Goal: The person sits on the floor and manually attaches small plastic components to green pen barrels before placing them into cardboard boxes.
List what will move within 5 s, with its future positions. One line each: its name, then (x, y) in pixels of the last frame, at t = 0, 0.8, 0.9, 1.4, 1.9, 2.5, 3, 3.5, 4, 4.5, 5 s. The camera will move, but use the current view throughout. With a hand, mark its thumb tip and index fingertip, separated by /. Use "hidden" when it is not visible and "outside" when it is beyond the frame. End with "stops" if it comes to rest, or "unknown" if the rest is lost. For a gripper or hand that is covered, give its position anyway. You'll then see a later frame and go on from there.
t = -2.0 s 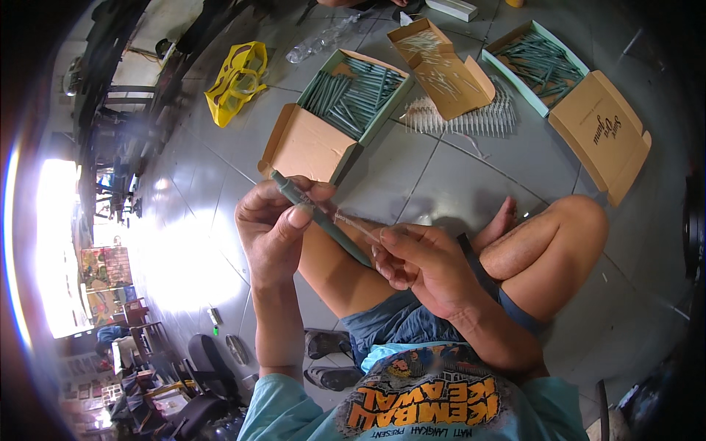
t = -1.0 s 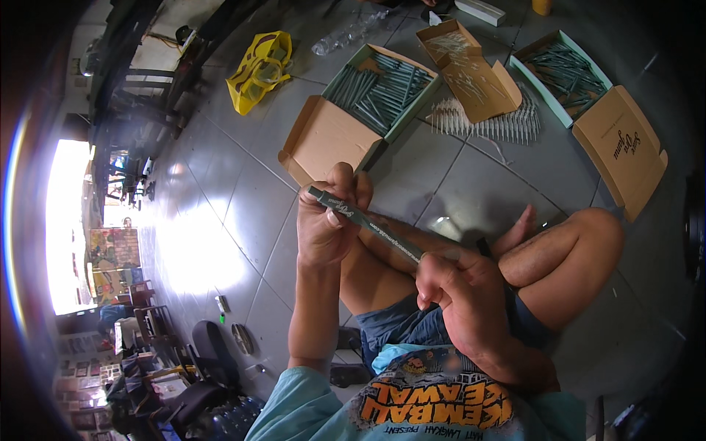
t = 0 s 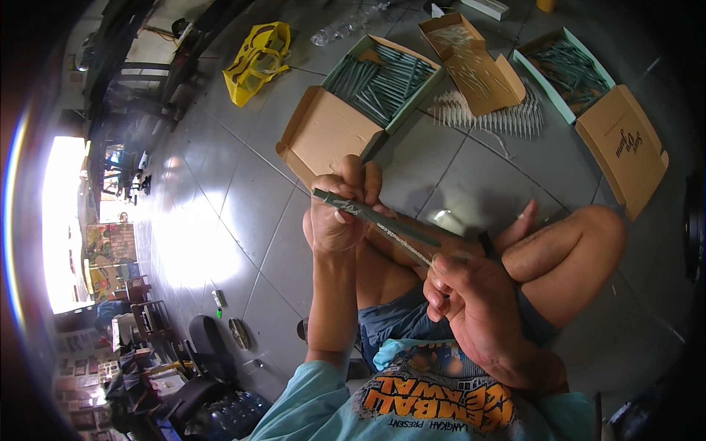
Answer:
clear sticker strip with white lettering: (384, 229) (385, 226) (385, 225) (391, 213) (384, 211) stops
left hand: (334, 211)/(345, 198) (336, 214)/(349, 195) (335, 214)/(350, 194) (342, 197)/(359, 186) (333, 199)/(351, 176) (336, 198)/(350, 173) (343, 198)/(357, 178) (340, 204)/(353, 182) (342, 203)/(357, 191) stops
right hand: (442, 259)/(440, 276) (433, 254)/(430, 268) (432, 253)/(432, 268) (441, 241)/(438, 263) (432, 239)/(431, 258) (428, 246)/(430, 257) (426, 249)/(429, 258) (424, 251)/(429, 264) (423, 254)/(427, 258) stops

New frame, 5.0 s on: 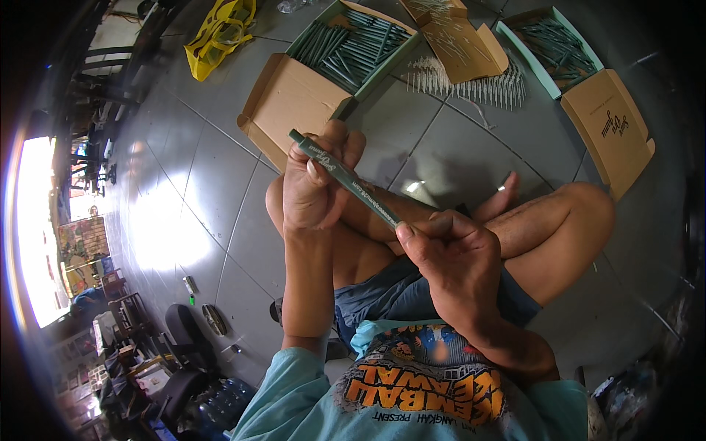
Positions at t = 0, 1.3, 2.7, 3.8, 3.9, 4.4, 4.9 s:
green pen: (352, 181) (351, 185) (352, 187) (360, 178) (361, 179) (386, 192) (417, 165)
left hand: (305, 174)/(328, 159) (309, 177)/(330, 158) (309, 185)/(329, 165) (345, 197)/(368, 176) (349, 199)/(370, 178) (397, 203)/(389, 180) (400, 191)/(454, 187)
right hand: (402, 233)/(406, 240) (399, 231)/(411, 247) (380, 223)/(391, 201) (399, 218)/(397, 191) (400, 224)/(395, 199) (421, 246)/(410, 230) (435, 224)/(437, 205)

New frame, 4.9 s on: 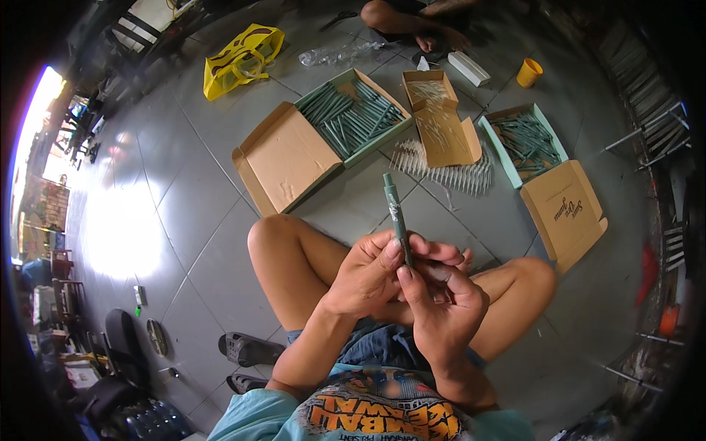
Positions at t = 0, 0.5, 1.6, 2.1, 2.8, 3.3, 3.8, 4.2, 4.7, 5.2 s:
green pen: (399, 228) (398, 244) (404, 251) (408, 253) (422, 246) (429, 249) (430, 263) (428, 267) (417, 261) (423, 263)
left hand: (386, 244)/(423, 247) (381, 239)/(413, 248) (391, 239)/(421, 252) (397, 255)/(423, 274) (409, 261)/(423, 290) (425, 267)/(428, 248) (425, 283)/(426, 260) (422, 285)/(432, 268) (414, 273)/(420, 291) (416, 275)/(426, 293)
right hand: (405, 273)/(408, 260) (418, 268)/(399, 266) (400, 295)/(388, 279) (400, 303)/(398, 278) (431, 236)/(418, 230) (437, 234)/(424, 230) (448, 230)/(424, 243) (446, 238)/(426, 247) (441, 244)/(420, 231) (429, 264)/(415, 242)

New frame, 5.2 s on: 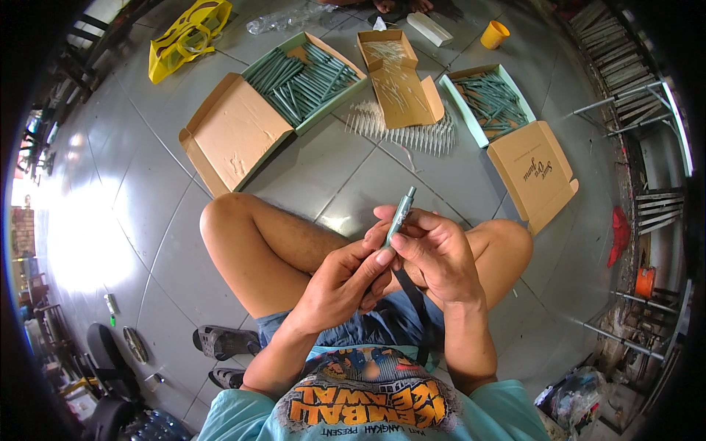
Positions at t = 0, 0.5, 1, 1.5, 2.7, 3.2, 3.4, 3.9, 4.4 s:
left hand: (385, 249)/(398, 267) (384, 253)/(396, 268) (390, 253)/(395, 265) (394, 263)/(400, 259) (381, 257)/(395, 276) (378, 264)/(389, 287) (380, 266)/(389, 289) (383, 269)/(392, 289) (376, 261)/(391, 287)
right hand: (399, 235)/(380, 211) (398, 236)/(378, 220) (396, 223)/(381, 222) (407, 207)/(384, 236) (393, 231)/(378, 204) (399, 234)/(376, 239) (401, 233)/(377, 241) stops

